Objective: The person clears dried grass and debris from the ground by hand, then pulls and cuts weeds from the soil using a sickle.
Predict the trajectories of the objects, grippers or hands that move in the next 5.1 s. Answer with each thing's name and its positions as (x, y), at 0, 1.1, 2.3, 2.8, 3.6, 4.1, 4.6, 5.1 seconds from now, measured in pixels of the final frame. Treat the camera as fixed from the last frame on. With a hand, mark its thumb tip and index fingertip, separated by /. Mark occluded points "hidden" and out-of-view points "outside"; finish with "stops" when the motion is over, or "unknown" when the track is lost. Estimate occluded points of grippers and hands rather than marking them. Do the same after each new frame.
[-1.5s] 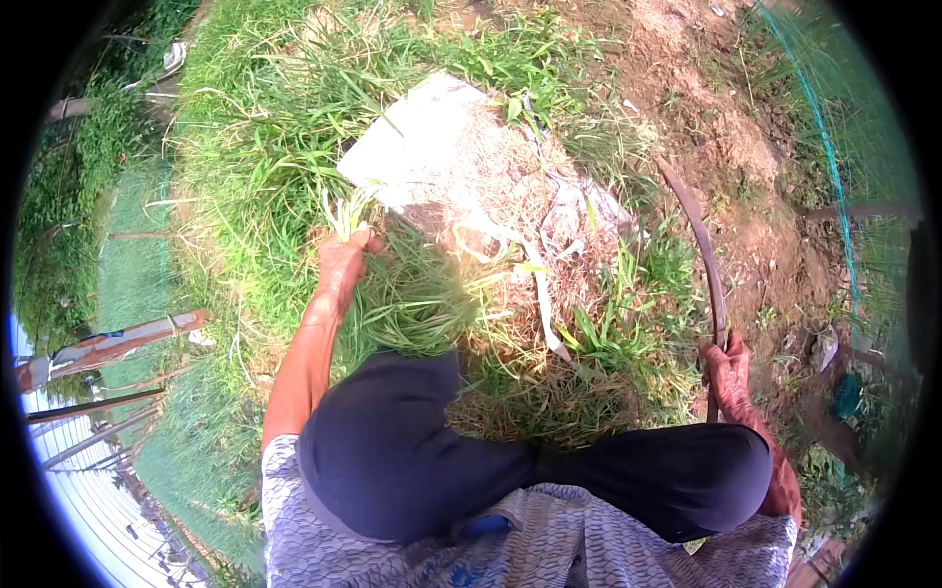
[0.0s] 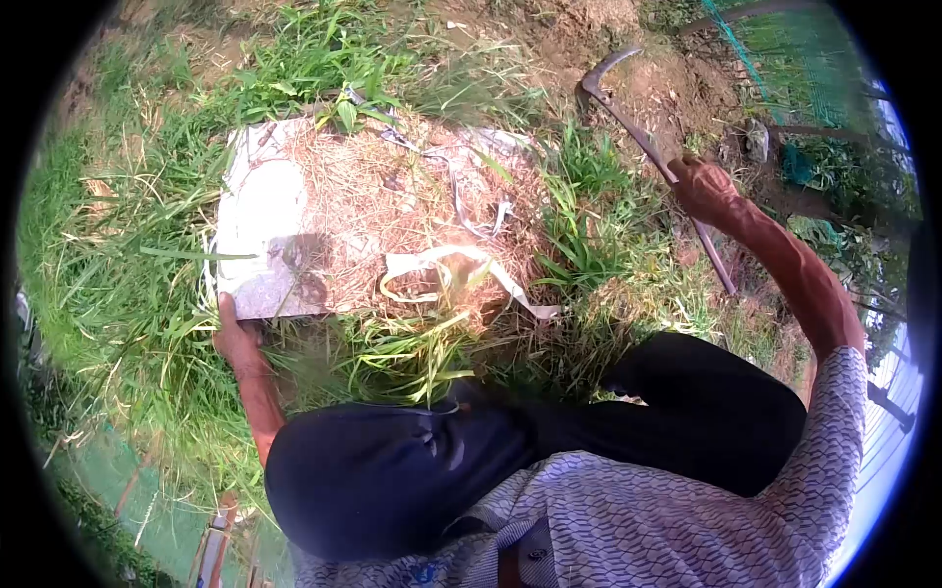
white slab covered with dry grass: (375, 220) (391, 234) (410, 270) (406, 264) (407, 265) (396, 252) stops
bunch of green grass with pale stems: (213, 294) (207, 291) (217, 247) (238, 245) (276, 249) (279, 242) (274, 240) (279, 252)
loose clump of cut weeds: (478, 81) (478, 81) (478, 81) (478, 81) (478, 81) (381, 67) (366, 75) (362, 79)
left hand: (223, 292)/(241, 311) (215, 257)/(231, 295) (234, 229)/(227, 262) (253, 228)/(255, 254) (303, 225)/(281, 248) (296, 229)/(270, 235) (291, 229)/(256, 226) (287, 233)/(266, 230)
right hand: (675, 182)/(679, 172) (542, 168)/(562, 172) (558, 260)/(577, 256) (559, 216)/(542, 170) (596, 98)/(593, 99) (367, 90)/(365, 92) (333, 67)/(318, 82) (333, 79)/(339, 85)

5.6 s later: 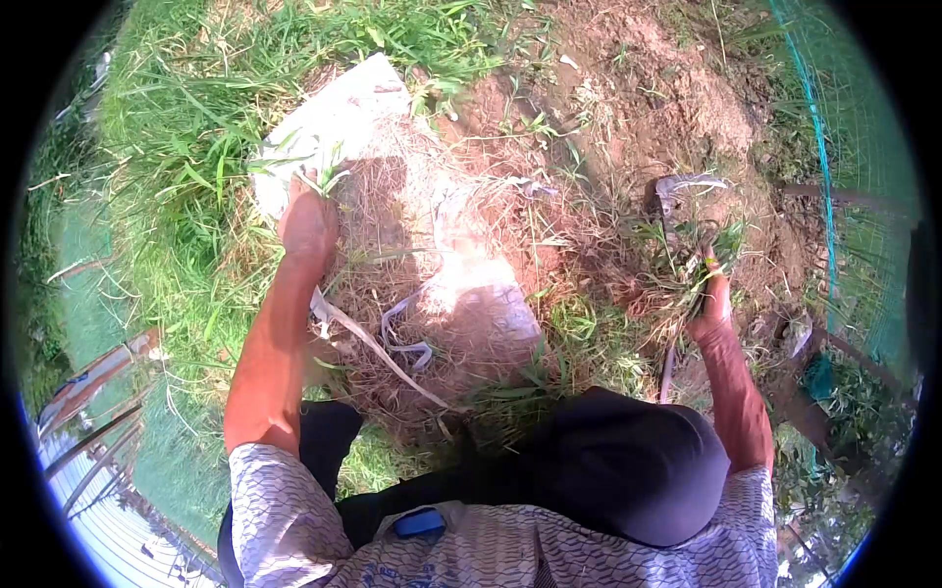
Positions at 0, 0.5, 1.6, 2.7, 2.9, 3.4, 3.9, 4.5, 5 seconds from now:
long-handled sickle: (671, 250) (671, 250) (671, 250) (671, 251) (669, 258) (639, 230) (599, 219) stops
white slab covered with dry grass: (405, 243) (405, 243) (405, 243) (405, 243) (405, 243) (405, 243) (395, 249) (393, 245) (395, 277)
bunch of green grass with pale stems: (321, 179) (427, 308) (348, 289) (310, 332) (318, 313) (328, 410) (275, 287) (290, 278) (304, 311)
loose clump of cut weeds: (680, 272) (535, 174) (560, 281) hidden hidden hidden hidden hidden hidden
left hand: (325, 189)/(322, 170) (399, 314)/(417, 259) (360, 322)/(312, 269) (299, 350)/(276, 305) (311, 332)/(289, 310) (321, 422)/(320, 407) (297, 290)/(296, 324) (308, 277)/(316, 271) (324, 315)/(327, 314)
right hand: (710, 252)/(695, 245) (543, 225)/(567, 169) (570, 332)/(571, 329) (663, 316)/(672, 308) (658, 342)/(665, 334) (622, 319)/(634, 311) (493, 281)/(501, 268) (488, 285)/(515, 274) (505, 324)/(532, 318)

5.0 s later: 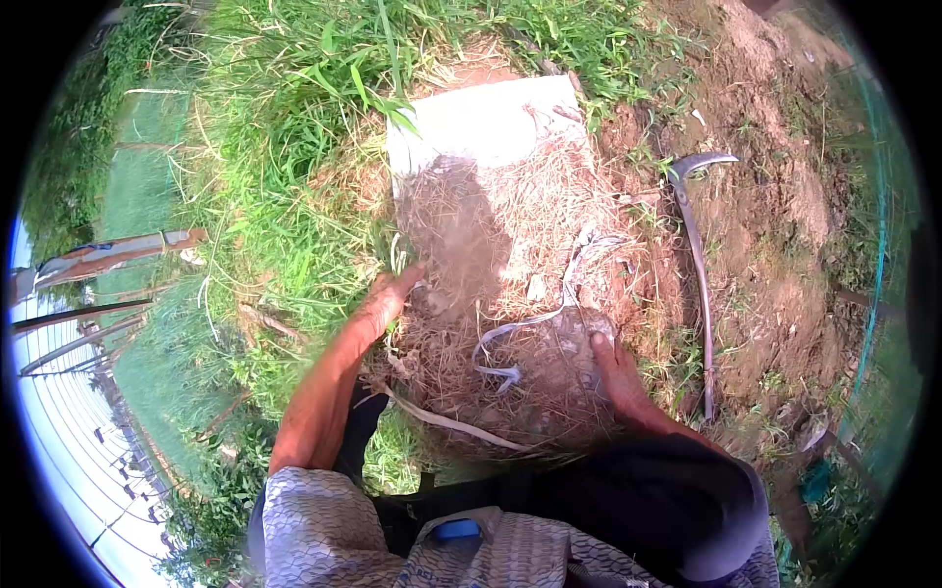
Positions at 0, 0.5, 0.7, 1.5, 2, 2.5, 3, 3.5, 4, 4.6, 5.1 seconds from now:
long-handled sickle: (699, 265) (699, 265) (700, 265) (706, 277) (710, 268) (775, 188) (777, 127) (567, 100) (549, 95) (529, 66) (531, 91)
white slab covered with dry grass: (500, 257) (499, 207) stops
bunch of green grass with pale stems: (399, 257) (357, 228) (299, 248) (353, 390) (579, 549) (623, 446) (464, 138) (419, 37) (400, 66) (378, 61) (373, 75)
left hand: (427, 267)/(416, 271) (375, 243)/(343, 271) (320, 265)/(305, 279) (375, 398)/(373, 399) outside/(570, 529) (579, 477)/(573, 436) (466, 94)/(462, 91) (435, 67)/(438, 64) (434, 80)/(436, 81) (407, 77)/(411, 77) (407, 93)/(404, 88)
right hand: (599, 335)/(612, 340) (668, 323)/(674, 311) (705, 344)/(710, 335) (715, 343)/(724, 340) (729, 375)/(734, 372) (789, 247)/(789, 253) (794, 215)/(789, 258) (566, 175)/(571, 215) (551, 203)/(561, 246) (545, 160)/(552, 198) (534, 194)/(543, 226)

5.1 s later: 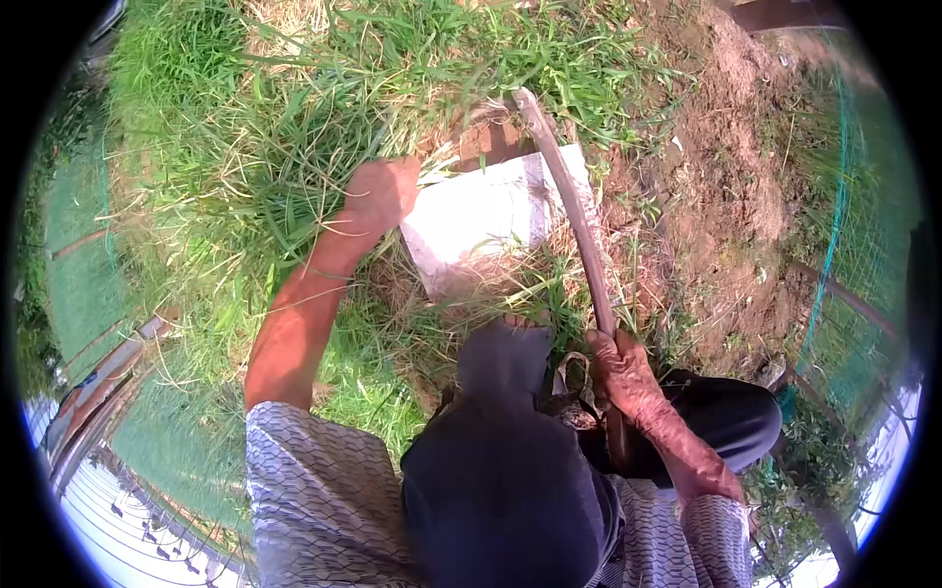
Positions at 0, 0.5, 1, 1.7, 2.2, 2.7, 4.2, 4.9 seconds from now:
long-handled sickle: (583, 235) (611, 271) (585, 188) (665, 144) (645, 103) (617, 102) (536, 168) (520, 199)
bunch of green grass with pale stems: (368, 162) (407, 241) (395, 77) (417, 110) (415, 116) (401, 119) (360, 267) (347, 197)
left hand: (415, 183)/(409, 175) (434, 254)/(412, 262) (427, 114)/(435, 93) (395, 127)/(397, 113) (393, 128)/(392, 121) (378, 132)/(378, 126) (343, 287)/(341, 266) (328, 214)/(327, 193)
right hand: (590, 335)/(594, 352) (622, 377)/(625, 394) (589, 278)/(588, 295) (652, 234)/(650, 264) (635, 196)/(629, 228) (607, 203)/(607, 229) (560, 253)/(575, 267) (568, 298)/(576, 308)

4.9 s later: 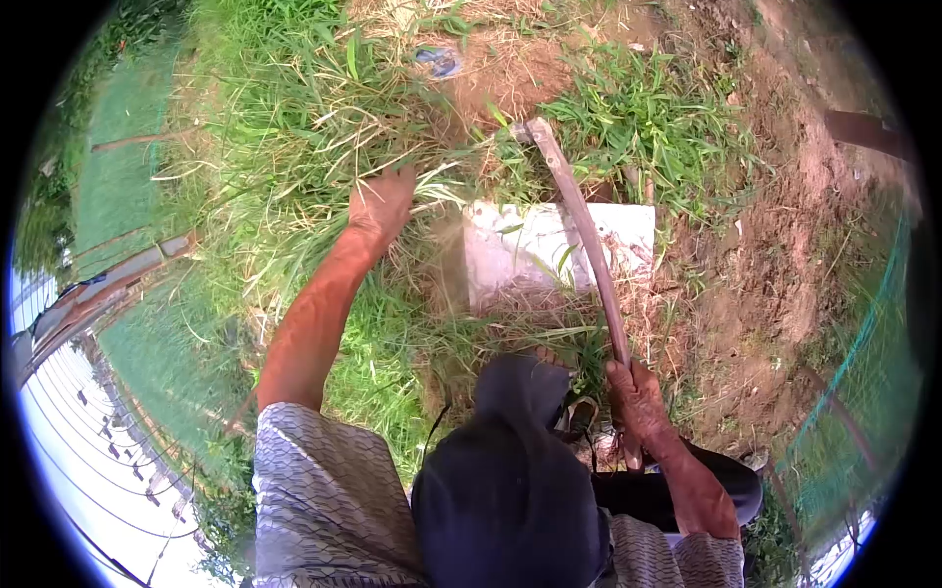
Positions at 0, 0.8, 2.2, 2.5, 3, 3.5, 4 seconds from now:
long-handled sickle: (592, 247) (627, 109) (542, 177) (550, 142) (542, 173) (564, 203) (607, 209)
bunch of green grass with pale stems: (419, 187) (409, 157) (407, 170) (405, 170) (406, 175) (411, 182) (415, 238)
left hand: (396, 198)/(400, 176) (394, 170)/(384, 139) (395, 187)/(383, 166) (393, 184)/(383, 169) (390, 187)/(384, 174) (401, 198)/(390, 188) (413, 260)/(391, 231)
right hand: (608, 356)/(608, 363) (603, 177)/(593, 207) (562, 272)/(573, 287) (563, 241)/(578, 258) (567, 264)/(590, 285) (606, 292)/(620, 301) (656, 310)/(669, 317)

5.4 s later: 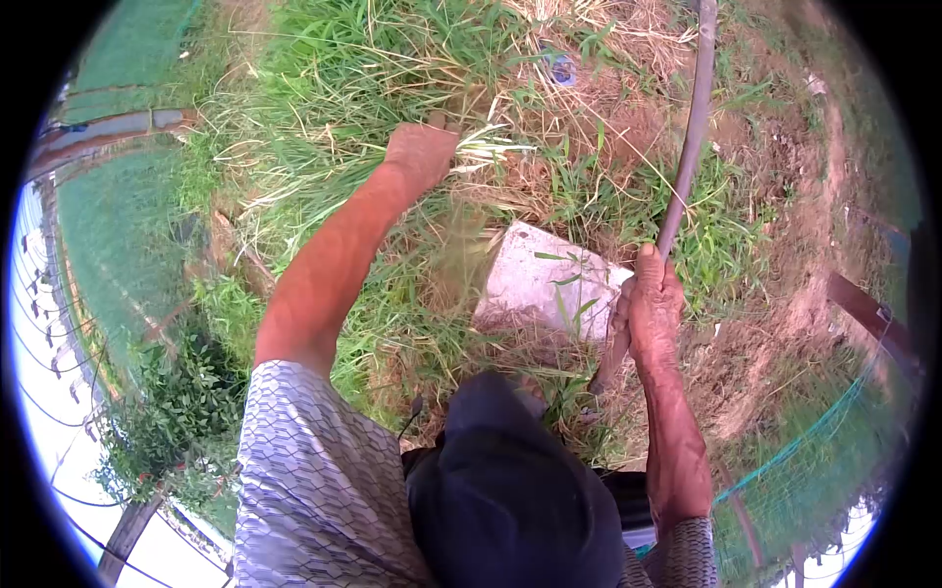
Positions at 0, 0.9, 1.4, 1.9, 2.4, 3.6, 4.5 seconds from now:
long-handled sickle: (689, 154) (642, 258) (654, 292) (672, 278) (671, 278) (659, 293) (734, 388)
bunch of green grass with pale stems: (464, 147) (453, 252) (450, 251) (346, 398) (368, 404) (504, 243) (395, 274)
left hand: (436, 153)/(443, 135) (435, 265)/(438, 204) (441, 283)/(436, 274) (356, 428)/(346, 413) (361, 414)/(364, 403) (499, 248)/(486, 244) (392, 288)/(386, 279)
right hand: (649, 246)/(639, 273) (655, 371)/(656, 383) (667, 392)/(674, 400) (661, 384)/(659, 398) (669, 369)/(671, 384) (668, 414)/(682, 420) (667, 478)/(673, 480)

